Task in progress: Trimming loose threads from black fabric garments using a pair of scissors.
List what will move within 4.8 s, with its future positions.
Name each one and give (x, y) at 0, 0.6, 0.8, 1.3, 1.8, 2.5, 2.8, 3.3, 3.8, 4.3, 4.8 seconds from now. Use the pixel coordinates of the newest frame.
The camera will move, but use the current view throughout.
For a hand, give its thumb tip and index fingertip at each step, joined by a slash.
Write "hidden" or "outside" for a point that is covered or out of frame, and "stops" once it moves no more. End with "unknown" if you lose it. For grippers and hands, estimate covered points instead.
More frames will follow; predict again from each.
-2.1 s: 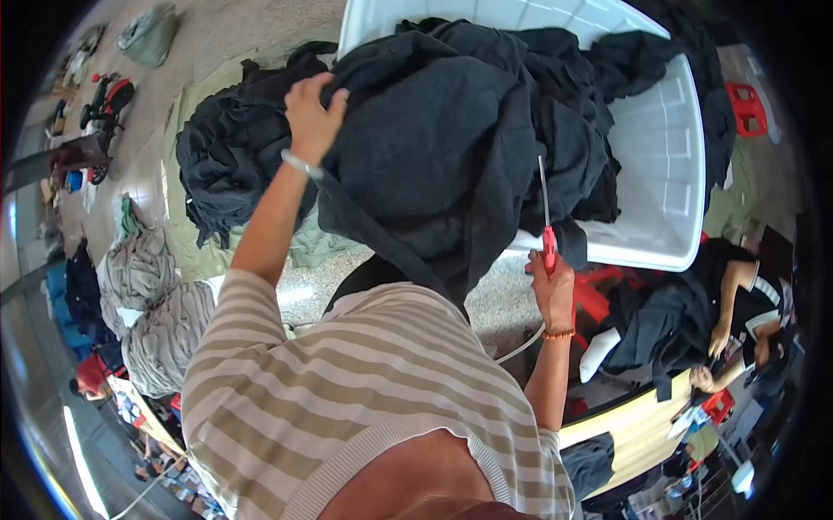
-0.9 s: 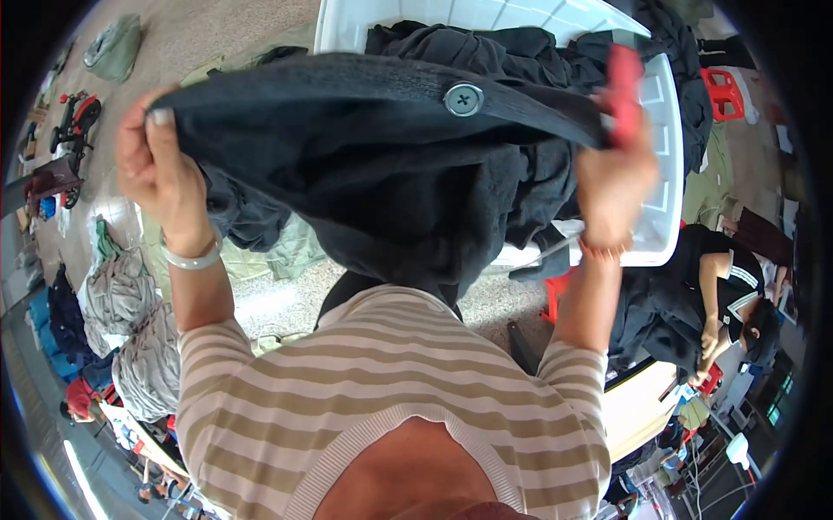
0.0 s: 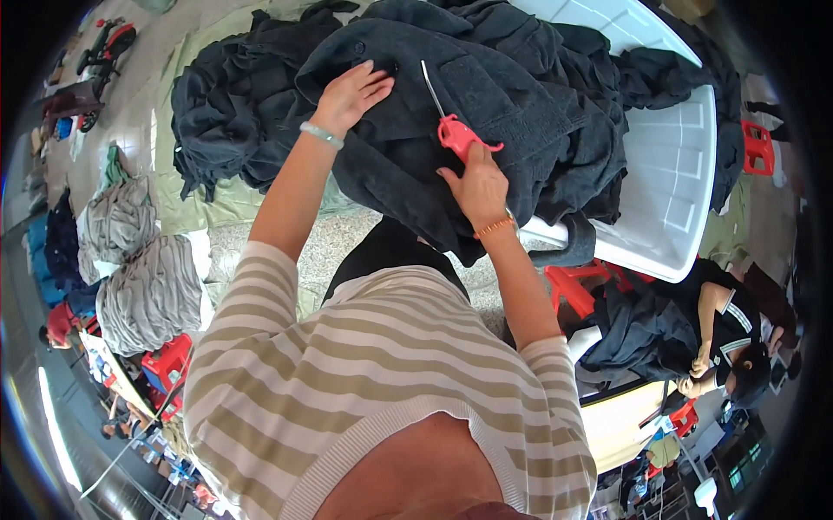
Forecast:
red air blow gun with metal nozzle: (457, 135) (504, 220) (499, 211) (499, 214) (458, 194) (509, 277) (515, 296) (540, 298) (529, 295) (526, 269) (494, 240)
black buttoned coat: (436, 123) (437, 125) (438, 124) (434, 125) (430, 127) (437, 137) (444, 133) (455, 137) (435, 132) (439, 126) (453, 100)
left hand: (370, 68)/(378, 67) (369, 96)/(372, 95) (362, 94)/(367, 91) (399, 124)/(399, 116) (403, 125)/(407, 126) (463, 168)/(460, 171) (480, 197)/(480, 189) (506, 168)/(519, 144) (499, 187)/(494, 172) (329, 98)/(320, 98) (356, 11)/outside
right hand: (447, 169)/(473, 152) (497, 241)/(519, 233) (489, 235)/(516, 229) (499, 232)/(512, 215) (458, 214)/(474, 201) (501, 296)/(519, 284) (505, 313)/(523, 303) (530, 310)/(541, 300) (521, 308)/(534, 302) (516, 282)/(527, 270) (490, 265)/(498, 256)

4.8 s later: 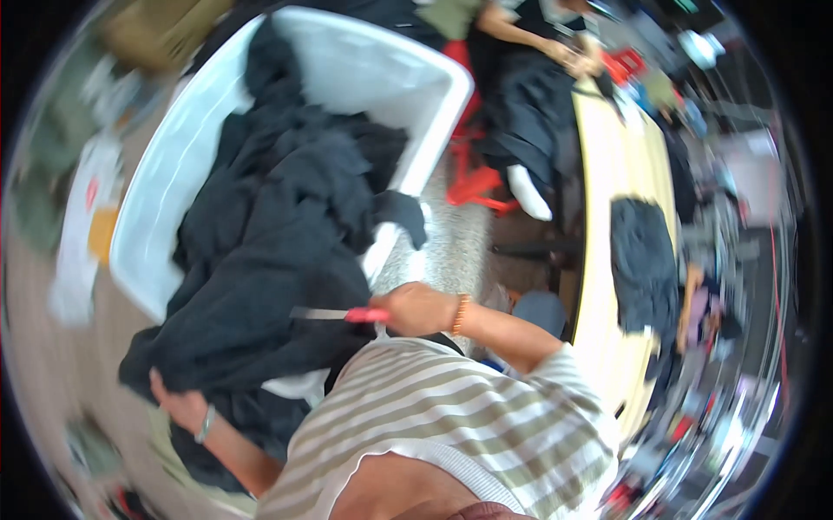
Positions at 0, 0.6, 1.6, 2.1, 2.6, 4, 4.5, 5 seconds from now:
red air blow gun with metal nozzle: (364, 315) hidden (525, 277) (422, 271) (359, 226) (464, 210) (375, 167) (334, 192)
black buttoned coat: (254, 305) (538, 220) hidden hidden hidden hidden hidden hidden
black buttoned coat: hidden hidden (333, 236) (265, 271) (235, 290) (283, 251) (282, 286) (286, 296)
left hand: (172, 367)/(154, 368) (563, 317)/(580, 260) (488, 249)/(479, 241) (270, 288)/(245, 289) (366, 297)/(361, 289) (205, 288)/(206, 257) (210, 373)/(183, 358) (274, 304)/(258, 287)
right hand: (384, 324)/(380, 312) (522, 259)/(524, 258) (522, 291)/(524, 277) (430, 277)/(415, 259) (351, 248)/(372, 252) (447, 243)/(439, 223) (372, 201)/(381, 181) (345, 222)/(349, 192)

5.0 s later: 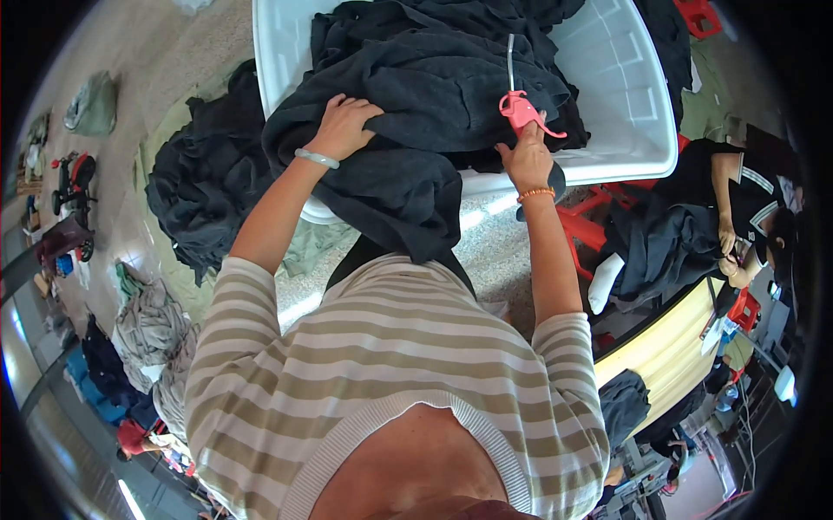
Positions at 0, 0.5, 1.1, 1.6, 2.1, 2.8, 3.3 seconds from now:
red air blow gun with metal nozzle: (519, 112) (556, 37) (482, 180) (496, 178) (540, 119) (458, 206) (468, 139)
black buttoned coat: (404, 130) (399, 119) (412, 118) (420, 106) (427, 111) (412, 107) (373, 145)
left hand: (377, 125)/(382, 99) (356, 152)/(361, 156) (414, 123)/(421, 91) (429, 120)/(436, 82) (477, 77)/(479, 57) (394, 153)/(410, 124) (323, 155)/(325, 147)
right hand: (500, 139)/(529, 126) (549, 54)/(568, 64) (490, 200)/(498, 187) (500, 199)/(506, 181) (535, 137)/(551, 135) (466, 226)/(478, 211) (451, 163)/(460, 160)

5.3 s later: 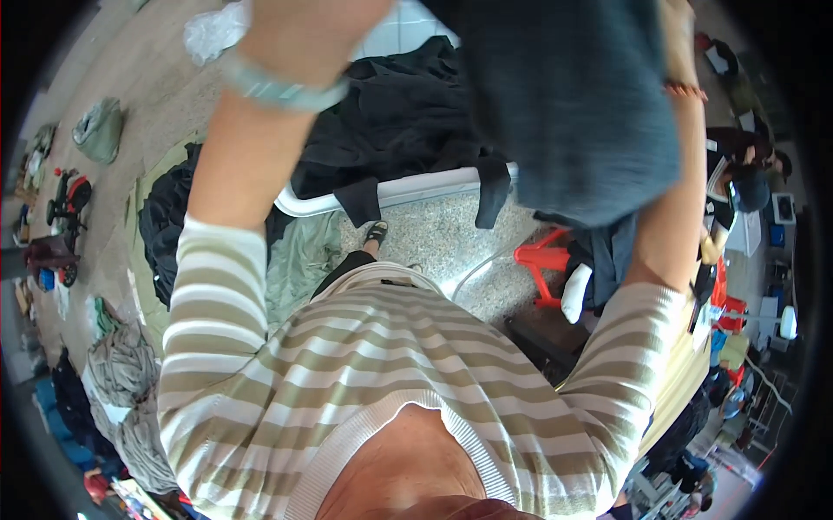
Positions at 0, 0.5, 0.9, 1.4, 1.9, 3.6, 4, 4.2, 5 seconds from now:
red air blow gun with metal nozzle: hidden (465, 135) (429, 200) (456, 169) (483, 153) (405, 108) (397, 118) (399, 124) (389, 105)
black buttoned coat: (566, 104) (384, 151) (385, 164) (411, 151) (409, 150) (403, 147) (400, 150) (398, 153) (426, 145)
right hand: outside (458, 159)/(463, 157) (418, 232)/(429, 212) (442, 190)/(456, 177) (470, 176)/(477, 167) (402, 131)/(404, 128) (400, 139)/(407, 136) (405, 142)/(409, 137) (398, 126)/(402, 121)

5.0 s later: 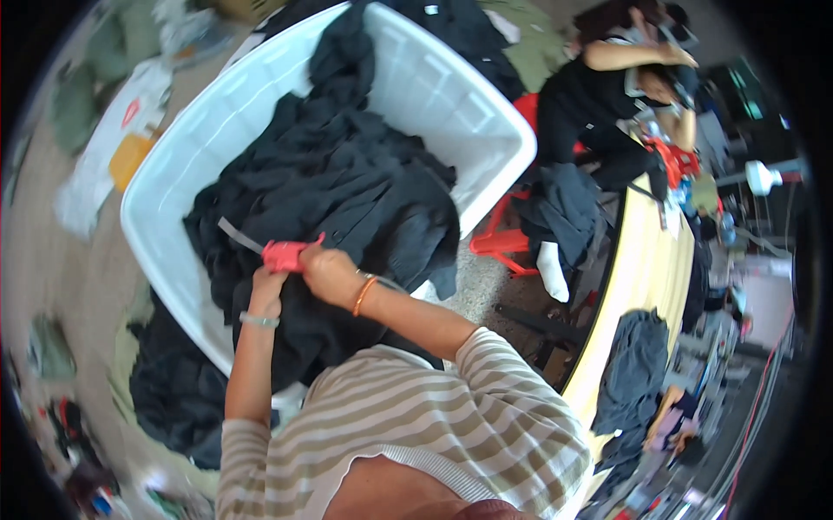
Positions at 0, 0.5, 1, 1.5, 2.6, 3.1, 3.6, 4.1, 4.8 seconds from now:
red air blow gun with metal nozzle: (284, 256) (284, 256) (288, 262) (294, 263) (304, 266) (309, 279) (344, 261) (360, 259) (338, 279)
black buttoned coat: (345, 266) (345, 234) (346, 241) (352, 244) (355, 239) (346, 255) (334, 287) (337, 291) (350, 249)
left hand: (288, 266)/(289, 255) (287, 265)/(290, 253) (300, 286)/(302, 272) (303, 278)/(303, 270) (304, 285)/(304, 278) (312, 296)/(311, 289) (275, 290)/(271, 285) (351, 273)/(347, 262) (351, 276)/(350, 272)
right hand: (308, 272)/(308, 264) (305, 278)/(308, 264) (310, 281)/(315, 271) (321, 283)/(323, 278) (325, 290)/(328, 289) (323, 301)/(333, 297) (355, 279)/(360, 267) (365, 286)/(368, 276) (358, 289)/(365, 286)

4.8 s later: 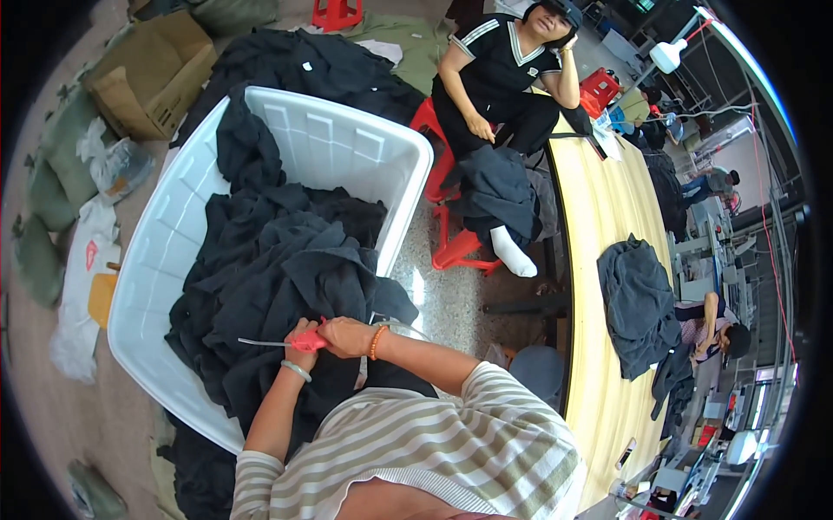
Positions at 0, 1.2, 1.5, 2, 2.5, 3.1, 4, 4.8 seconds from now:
red air blow gun with metal nozzle: (305, 342) (284, 330) (289, 321) (293, 316) (288, 324) (311, 333) (288, 315) (279, 321)
black buttoned coat: (306, 312) (307, 300) (307, 302) (309, 293) (307, 297) (301, 341) (300, 345) (291, 324)
left hand: (318, 336)/(316, 332) (289, 329)/(287, 323) (289, 329)/(288, 319) (297, 338)/(297, 323) (291, 339)/(292, 331) (260, 353)/(258, 351) (282, 324)/(281, 314) (283, 322)/(281, 319)
right hand: (326, 344)/(331, 339) (305, 341)/(300, 329) (305, 335)/(304, 322) (308, 336)/(310, 324) (309, 336)/(310, 330) (325, 344)/(325, 334) (306, 326)/(309, 314) (300, 325)/(301, 319)

